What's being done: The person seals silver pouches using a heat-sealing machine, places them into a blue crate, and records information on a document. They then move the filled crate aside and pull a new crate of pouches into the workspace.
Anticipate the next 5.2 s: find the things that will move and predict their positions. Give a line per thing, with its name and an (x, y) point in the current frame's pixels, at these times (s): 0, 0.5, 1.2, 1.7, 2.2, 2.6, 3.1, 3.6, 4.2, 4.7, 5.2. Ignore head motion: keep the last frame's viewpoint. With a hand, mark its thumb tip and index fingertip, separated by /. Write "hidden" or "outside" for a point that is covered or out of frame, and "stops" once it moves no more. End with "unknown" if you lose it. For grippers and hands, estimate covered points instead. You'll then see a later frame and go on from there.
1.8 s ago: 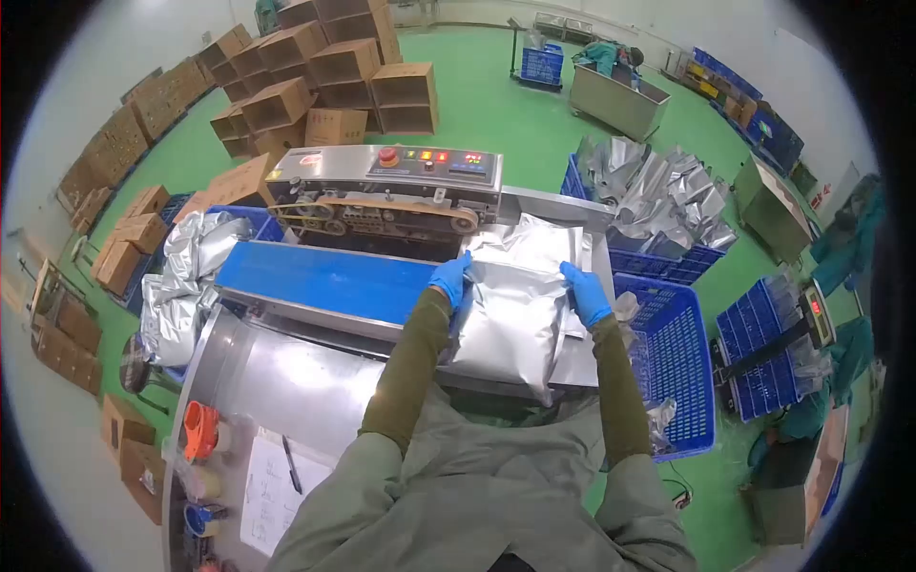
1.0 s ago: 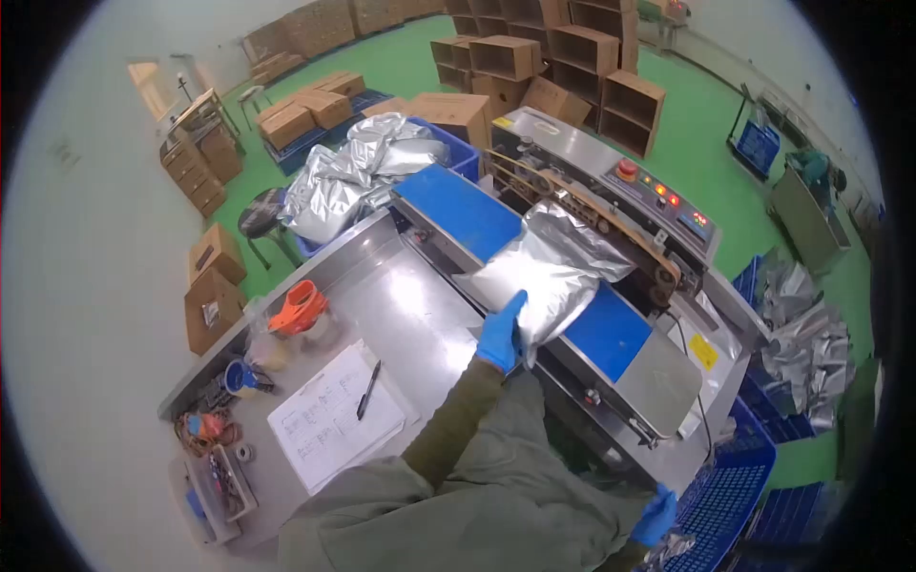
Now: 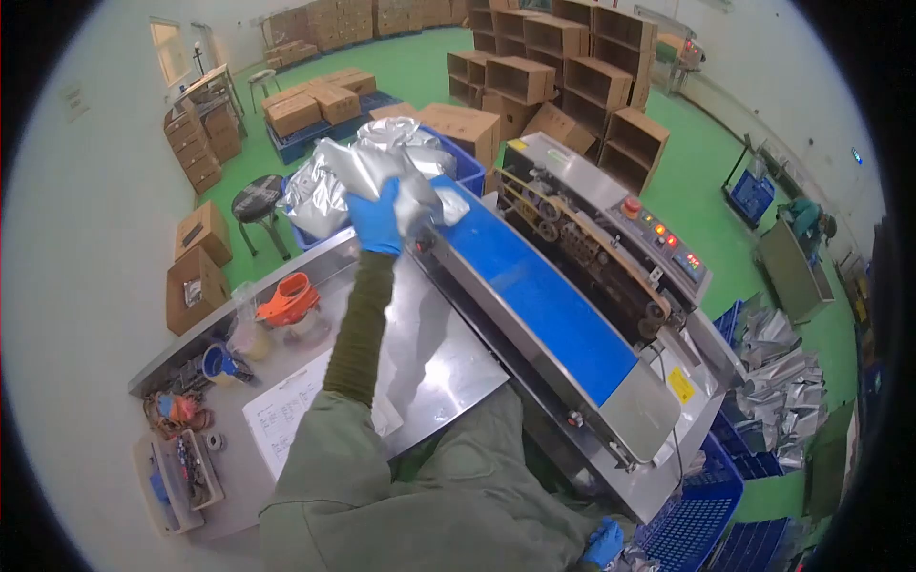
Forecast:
silver foil pouch: (389, 186) (352, 179) hidden hidden hidden hidden hidden hidden hidden hidden hidden
silver foil pouch: hidden hidden (636, 571) (683, 564) (762, 441) (718, 403) (707, 403) (703, 408) (643, 417) (608, 365) (544, 293)
left hand: (392, 181)/(369, 173) (306, 197)/(297, 195) (488, 342)/(464, 328) (513, 350)/(506, 328) (762, 420)/(768, 384) (718, 362)/(724, 356) (725, 376)/(725, 377) (706, 368)/(705, 353) (649, 350)/(640, 360) (605, 300)/(583, 298) (496, 301)/(503, 299)
right hand: (614, 521)/(606, 521) (618, 521)/(612, 519) (643, 551)/(641, 561) (697, 549)/(702, 553) (824, 465)/(826, 461) (792, 424)/(809, 398) (747, 435)/(744, 433) (746, 432)/(743, 420) (707, 417)/(692, 424) (682, 385)/(663, 394) (661, 503)/(650, 496)

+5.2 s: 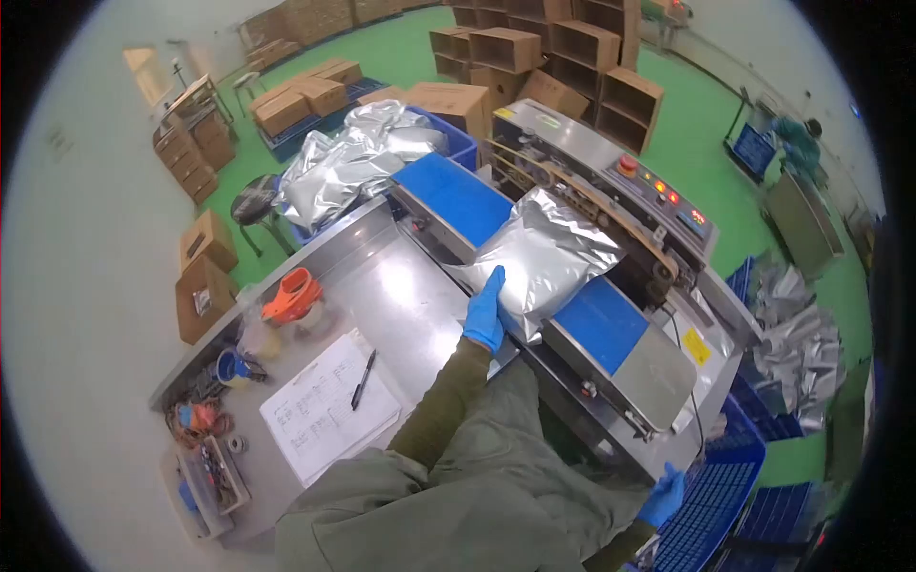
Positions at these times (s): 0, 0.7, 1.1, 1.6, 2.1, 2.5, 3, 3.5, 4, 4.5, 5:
silver foil pouch: (544, 262) (447, 183) (382, 75) (402, 129) stops
silver foil pouch: hidden hidden hidden hidden (666, 556) (643, 550) (684, 556) (811, 424) (743, 387) (735, 369) (671, 382)
left hand: (494, 274)/(502, 272) (408, 188)/(412, 185) (359, 97)/(321, 96) (365, 129)/(350, 137) (450, 282)/(438, 278) (505, 320)/(491, 307) (533, 299)/(519, 287) (794, 381)/(794, 340) (734, 342)/(732, 333) (723, 338)/(711, 340) (659, 314)/(653, 320)
right hand: (682, 473)/(670, 465) (643, 491)/(633, 494) (642, 491)/(632, 492) (643, 497)/(634, 496) (670, 531)/(667, 537) (636, 540)/(634, 547) (705, 539)/(702, 545) (835, 462)/(833, 459) (747, 419)/(762, 402) (771, 393)/(760, 386) (736, 382)/(721, 396)

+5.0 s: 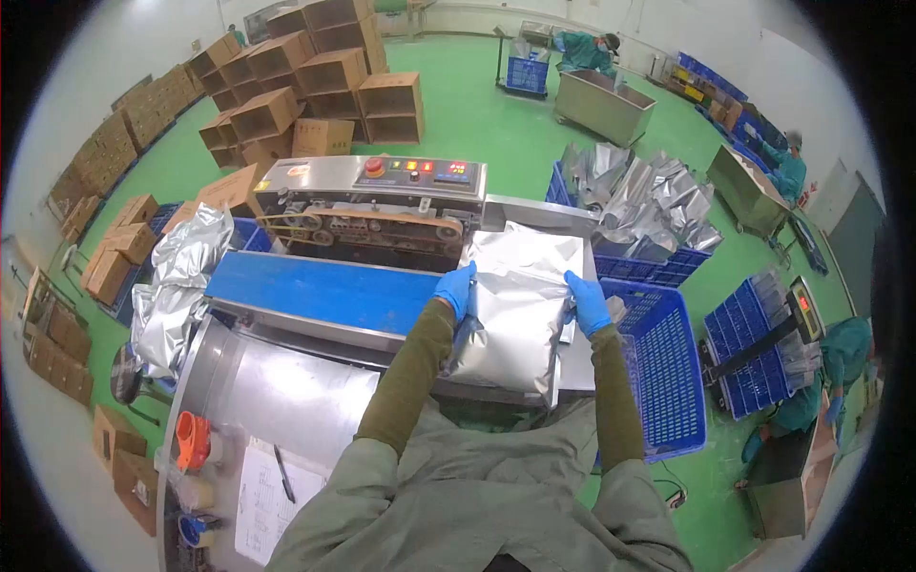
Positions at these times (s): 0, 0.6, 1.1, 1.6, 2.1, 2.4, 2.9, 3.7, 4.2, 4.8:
silver foil pouch: (515, 312) (422, 300) (320, 292) (241, 287) (171, 286) (86, 258) (198, 255) hidden hidden hidden
silver foil pouch: hidden hidden hidden hidden hidden hidden hidden (627, 443) (646, 430) (677, 406)
left hand: (472, 266)/(473, 274) (330, 259)/(336, 263) (307, 318)/(317, 309) (225, 299)/(229, 293) (184, 297)/(177, 306) (85, 270)/(70, 283) (186, 326)/(195, 312) (362, 335)/(352, 347) (357, 352)/(354, 360) (377, 366)/(384, 378)
right hand: (571, 271)/(567, 291) (534, 288)/(516, 298) (591, 375)/(581, 368) (581, 405)/(576, 404) (579, 407)/(575, 410) (581, 406)/(576, 407) (592, 413)/(585, 419) (622, 435)/(623, 437) (632, 420)/(644, 413) (684, 330)/(693, 313)

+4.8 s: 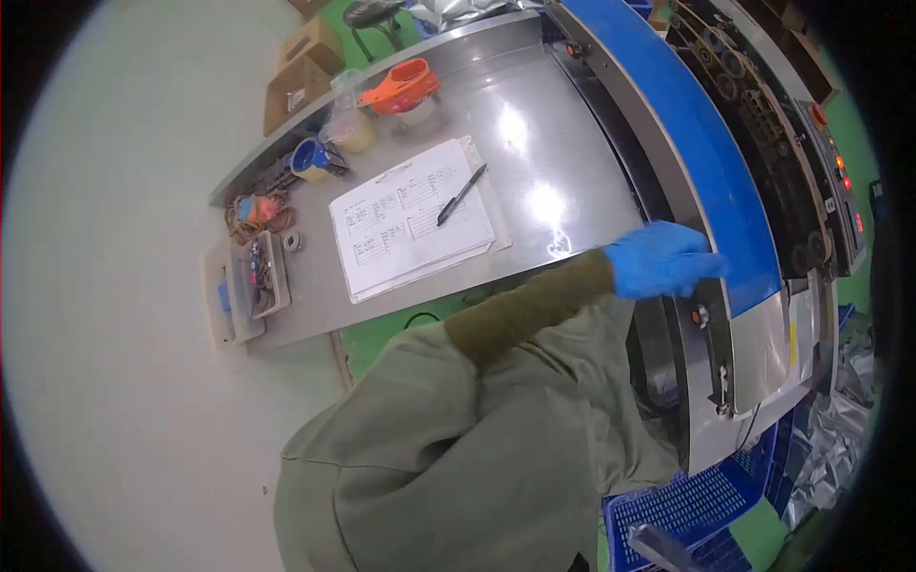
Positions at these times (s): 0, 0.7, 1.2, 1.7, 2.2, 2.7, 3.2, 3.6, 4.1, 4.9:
silver foil pouch: (666, 551) (836, 389) (845, 398) (828, 385) (800, 370) (750, 323) (737, 214) (697, 108) (625, 9) outside
left hand: (720, 271)/(697, 279) (857, 338)/(858, 287) (873, 333)/(864, 325) unknown

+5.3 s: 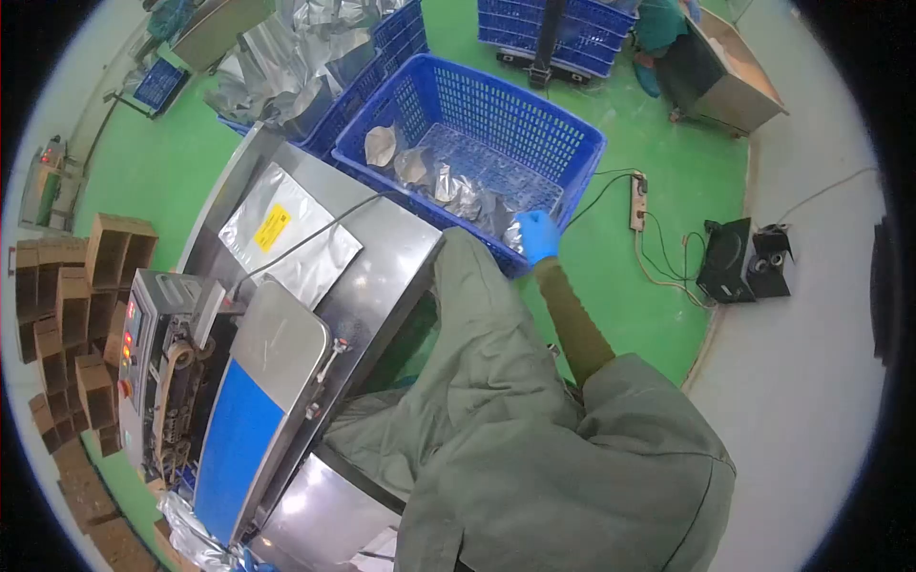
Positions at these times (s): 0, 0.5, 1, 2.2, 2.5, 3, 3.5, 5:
silver foil pouch with white label: (381, 146) (381, 146) (376, 149) (202, 330) (222, 337) (280, 344) (242, 428) outside

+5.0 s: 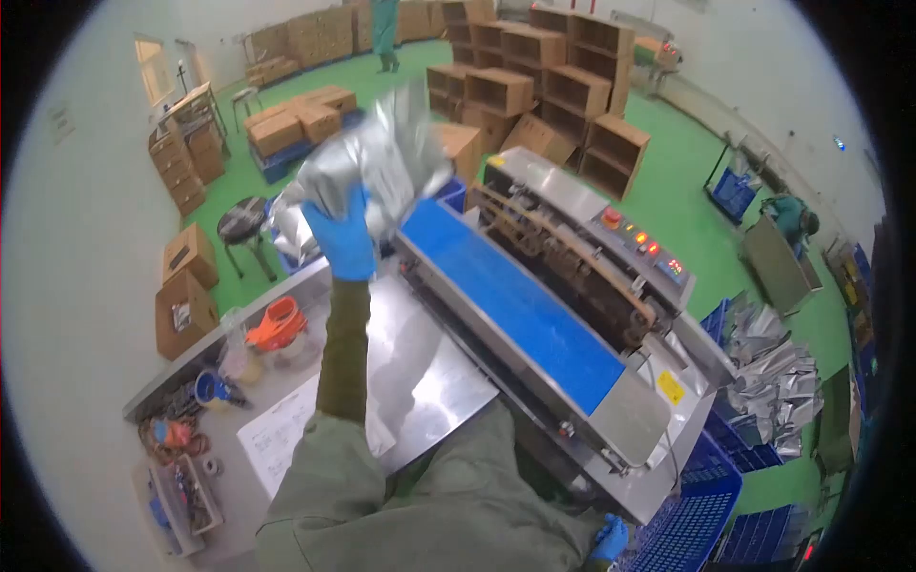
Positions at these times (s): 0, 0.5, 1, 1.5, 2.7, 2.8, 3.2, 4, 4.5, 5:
silver foil pouch with white label: (668, 487) (668, 487) (668, 487) (666, 486) (680, 485) (695, 484) (782, 455) (702, 408) (677, 403) (613, 397)
left hand: (359, 185)/(316, 181) (314, 167)/(309, 175) (458, 340)/(449, 341) (530, 370)/(505, 376) (512, 374)/(499, 377) (528, 380)/(517, 380) (688, 456)/(698, 429) (694, 367)/(693, 366) (671, 351)/(663, 368) (611, 320)/(599, 333)
right hand: (622, 517)/(611, 518) (622, 517)/(611, 518) (634, 553)/(627, 554) (682, 494)/(678, 502) (695, 493)/(692, 498) (716, 486)/(713, 492) (822, 446)/(818, 447) (730, 443)/(732, 433) (731, 418)/(720, 410) (681, 397)/(667, 406)

